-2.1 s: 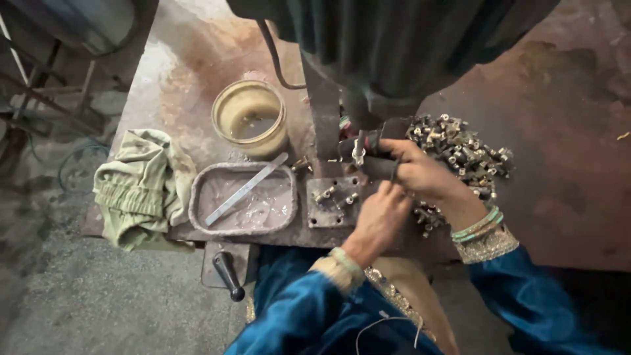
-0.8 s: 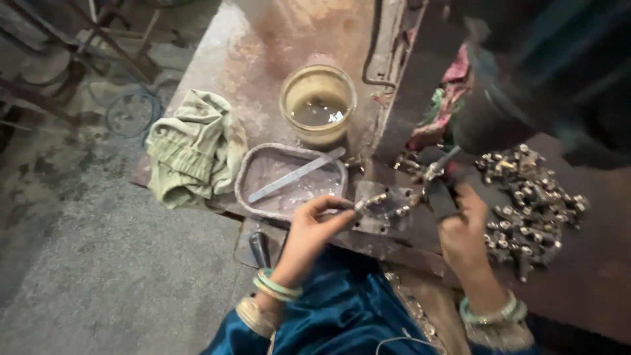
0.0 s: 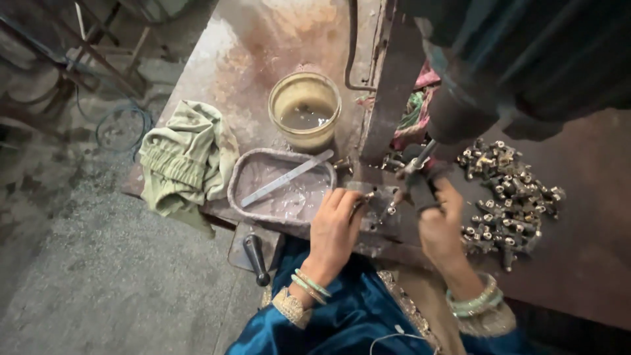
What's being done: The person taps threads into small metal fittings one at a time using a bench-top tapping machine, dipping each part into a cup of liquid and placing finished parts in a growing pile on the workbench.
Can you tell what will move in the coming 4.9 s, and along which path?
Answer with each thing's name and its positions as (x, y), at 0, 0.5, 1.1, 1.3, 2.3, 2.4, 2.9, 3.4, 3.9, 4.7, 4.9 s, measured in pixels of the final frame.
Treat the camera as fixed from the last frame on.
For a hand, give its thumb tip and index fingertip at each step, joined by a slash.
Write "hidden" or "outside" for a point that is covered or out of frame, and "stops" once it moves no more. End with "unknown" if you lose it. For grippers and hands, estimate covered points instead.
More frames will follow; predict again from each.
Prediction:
black and red holder tool: (422, 179) (422, 187) (428, 190) (410, 214) (417, 191) (419, 192) (413, 188) (429, 177) (418, 182) (417, 192) (425, 189)
small metal fitting: (411, 168) (412, 173) (418, 170) (399, 208) (300, 108) stops
small metal fitting: (364, 199) (358, 207) (407, 177) (407, 177) (408, 176) (417, 174) (396, 176) (413, 175) (403, 175) (412, 173) (417, 171)
small metal fitting: hidden hidden hidden hidden hidden hidden hidden (432, 269) (413, 231) (380, 220) (380, 220)
small metal pin: hidden hidden hidden hidden hidden hidden hidden (443, 214) (443, 214) (348, 208) (325, 207)
left hand: (363, 209)/(361, 197) (364, 219)/(360, 197) (391, 185)/(377, 147) (367, 220)/(381, 201) (405, 191)/(405, 166) (408, 188)/(409, 164) (448, 231)/(459, 221) (408, 284)/(416, 270) (386, 251)/(410, 228) (398, 269)/(403, 262) (326, 209)/(326, 202)
right hand: (425, 207)/(434, 178) (416, 189)/(410, 166) (428, 207)/(419, 178) (424, 232)/(422, 204) (412, 202)/(409, 175) (417, 201)/(417, 181) (418, 200)/(418, 174) (429, 193)/(406, 172) (422, 189)/(408, 166) (419, 213)/(416, 188) (428, 205)/(429, 189)

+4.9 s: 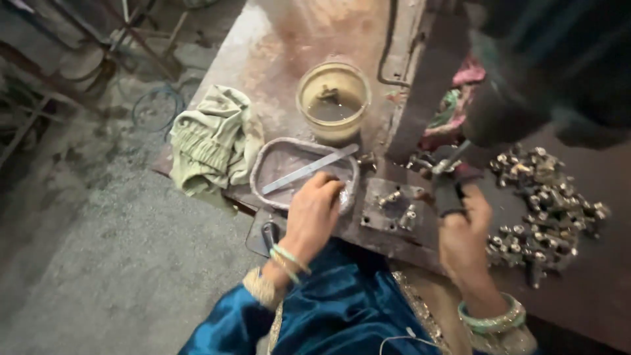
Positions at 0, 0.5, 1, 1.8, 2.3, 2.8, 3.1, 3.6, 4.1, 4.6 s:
black and red holder tool: (449, 187) (451, 191) (443, 184) (445, 182) (442, 183) (449, 183) (425, 202) (414, 221) (436, 189) (423, 192)
small metal fitting: (443, 168) (438, 176) (432, 169) (436, 166) (434, 167) (438, 157) (414, 192) (324, 99) hidden hidden
small metal fitting: (389, 199) (389, 199) (389, 199) (387, 192) (374, 209) (426, 165) (427, 167) (428, 169) (429, 171) (406, 174)
small metal pin: (344, 196) (343, 190) (388, 230) hidden hidden hidden hidden hidden hidden hidden
left hand: (345, 198)/(345, 191) (333, 192)/(334, 185) (382, 245)/(383, 233) (378, 213)/(385, 192) (377, 220)/(375, 201) (412, 169)/(402, 134) (384, 191)/(400, 171) (359, 164)/(357, 144) (424, 185)/(425, 162) (455, 270)/(467, 252)
right hand: (450, 205)/(453, 189) (448, 212)/(450, 181) (446, 202)/(457, 174) (436, 188)/(434, 163) (435, 196)/(428, 168) (437, 192)/(437, 167) (432, 239)/(426, 201) (429, 240)/(409, 213) (432, 199)/(436, 176) (426, 201)/(441, 182)

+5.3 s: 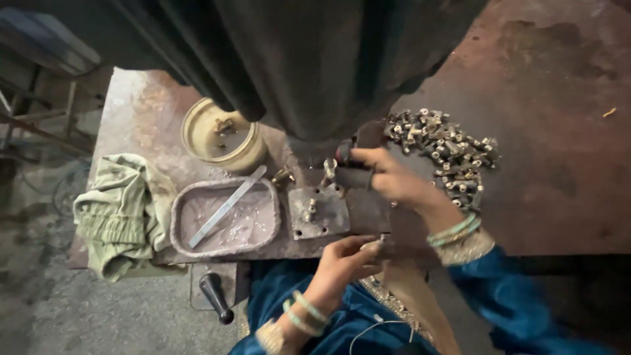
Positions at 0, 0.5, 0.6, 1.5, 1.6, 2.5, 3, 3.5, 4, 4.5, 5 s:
black and red holder tool: (350, 169) (350, 163) (348, 165) (347, 165) (354, 174) (351, 168) (351, 170) (351, 168) (344, 173) (369, 178) (352, 232)
small metal fitting: (330, 170) (332, 163) (331, 164) (327, 162) (338, 160) (328, 160) (330, 161) (330, 160) (322, 165) (344, 155) (316, 228)
small metal fitting: (310, 209) (310, 209) (310, 209) (310, 209) (310, 209) (310, 209) (310, 209) (292, 208) (287, 219) (277, 180) (309, 187)
small metal fitting: (376, 245) (324, 211) (322, 211) (307, 211) stops
small metal pin: hidden (374, 190) (374, 190) (369, 190) (359, 193) (279, 214) (317, 221) hidden hidden hidden hidden
left hand: (371, 241)/(377, 236) (327, 236)/(338, 209) (330, 235)/(337, 205) (373, 221)/(371, 210) (370, 251)/(375, 242) (271, 228)/(272, 221) (316, 236)/(311, 225) (302, 213)/(296, 201) (299, 229)/(292, 208) (290, 203)/(279, 179) (313, 239)/(315, 220)
right hand: (347, 177)/(332, 163) (348, 178)/(333, 158) (345, 177)/(324, 160) (347, 188)/(330, 172) (366, 191)/(360, 158) (352, 191)/(340, 167) (354, 186)/(343, 158) (355, 187)/(340, 157) (341, 180)/(326, 160) (365, 185)/(354, 160) (376, 248)/(351, 222)

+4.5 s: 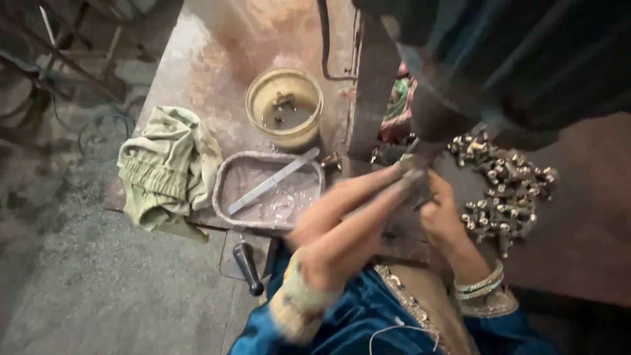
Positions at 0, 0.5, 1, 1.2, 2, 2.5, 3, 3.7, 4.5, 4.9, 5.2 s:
black and red holder tool: (422, 187) (392, 238) (405, 199) (409, 183) (420, 180) (425, 167) (407, 175) (413, 179) (411, 184) (411, 175) (412, 184)
small metal fitting: (407, 160) (370, 228) (277, 114) hidden hidden hidden hidden hidden hidden hidden hidden
small metal fitting: (410, 179) (396, 187) (388, 191) (398, 171) (404, 164) (408, 159) (391, 169) (403, 165) (398, 170) (400, 161) (400, 172)
small metal fitting: hidden hidden hidden hidden (442, 243) (411, 221) (395, 217) (372, 211) stops
small metal pin: hidden hidden hidden hidden hidden hidden hidden (313, 209) (360, 231) (343, 219) hidden
left hand: (381, 202)/(394, 177) (362, 239)/(366, 219) (381, 212)/(381, 187) (395, 187)/(388, 165) (424, 242)/(426, 237) (396, 258)/(414, 233) (409, 239)/(412, 218) (310, 209)/(310, 203) (353, 243)/(351, 233) (351, 226)/(347, 217) (356, 215)/(359, 200)
right hand: (416, 193)/(408, 166) (416, 259)/(393, 228) (402, 211)/(401, 186) (403, 196)/(399, 167) (425, 189)/(420, 162) (434, 195)/(403, 178) (412, 192)/(393, 163) (410, 199)/(404, 173) (402, 185)/(394, 168) (412, 194)/(410, 162) (408, 192)/(397, 170)

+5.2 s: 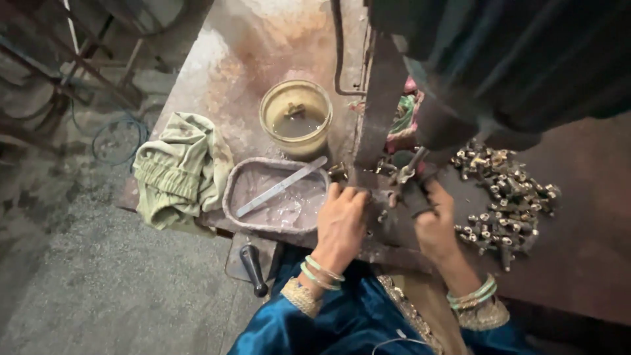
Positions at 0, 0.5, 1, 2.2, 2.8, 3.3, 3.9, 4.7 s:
black and red holder tool: (416, 187) (417, 181) (408, 193) (417, 192) (403, 193) (413, 176) (415, 179) (410, 186)
small metal fitting: (405, 174) (408, 164) (401, 172) (305, 111) hidden hidden hidden hidden
small metal fitting: (359, 206) (352, 212) hidden (412, 173) (403, 171) (396, 169) (400, 171) (401, 173)
small metal fitting: hidden hidden hidden hidden hidden (423, 247) (402, 231) (379, 214)
small metal pin: hidden hidden hidden hidden hidden hidden (435, 223) (310, 207)
left hand: (360, 216)/(364, 202) (354, 225)/(350, 202) (383, 206)/(405, 183) (402, 186)/(383, 156) (433, 249)/(437, 232) (418, 256)/(423, 238) (389, 232)/(400, 206) (307, 212)/(310, 202)
right hand: (412, 195)/(402, 173) (409, 185)/(400, 171) (417, 210)/(418, 187) (416, 207)/(411, 182) (419, 215)/(420, 185) (420, 192)/(393, 170) (414, 188)/(399, 162) (411, 205)/(405, 180)

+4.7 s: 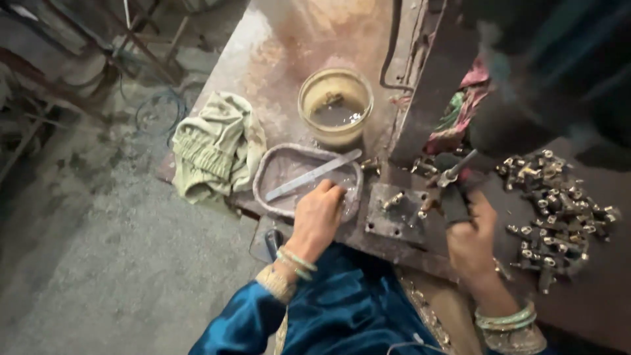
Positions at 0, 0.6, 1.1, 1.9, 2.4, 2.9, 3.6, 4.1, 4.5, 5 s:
black and red holder tool: (455, 192) (458, 192) (454, 195) (451, 196) (457, 193) (428, 236) (450, 208) (435, 175) (456, 190) (453, 184)
small metal fitting: (448, 177) (450, 174) (447, 179) (445, 178) (446, 175) (418, 215) (342, 103) hidden hidden hidden
small metal fitting: (393, 201) (393, 201) (393, 201) (383, 213) (417, 181) (428, 185) (440, 190) (414, 163) (423, 186) (428, 174)
small metal fitting: (495, 270) (495, 270) (495, 270) (495, 270) hidden hidden hidden (476, 249) (429, 277) (397, 223)
small metal pin: (344, 200) (392, 219) (390, 229) hidden hidden hidden hidden hidden hidden hidden
left hand: (339, 204)/(343, 195) (382, 231)/(382, 222) (403, 231)/(396, 221) (384, 222)/(382, 199) (410, 196)/(402, 160) (404, 218)/(405, 192) (441, 204)/(440, 182) (460, 263)/(485, 245) (448, 287)/(450, 276) (404, 249)/(424, 229)
right hand: (452, 213)/(449, 186) (455, 212)/(447, 179) (449, 200)/(444, 181) (446, 202)/(439, 181) (451, 215)/(450, 182) (455, 245)/(453, 214) (443, 219)/(441, 191) (463, 186)/(460, 159) (469, 200)/(461, 188) (444, 201)/(430, 174)

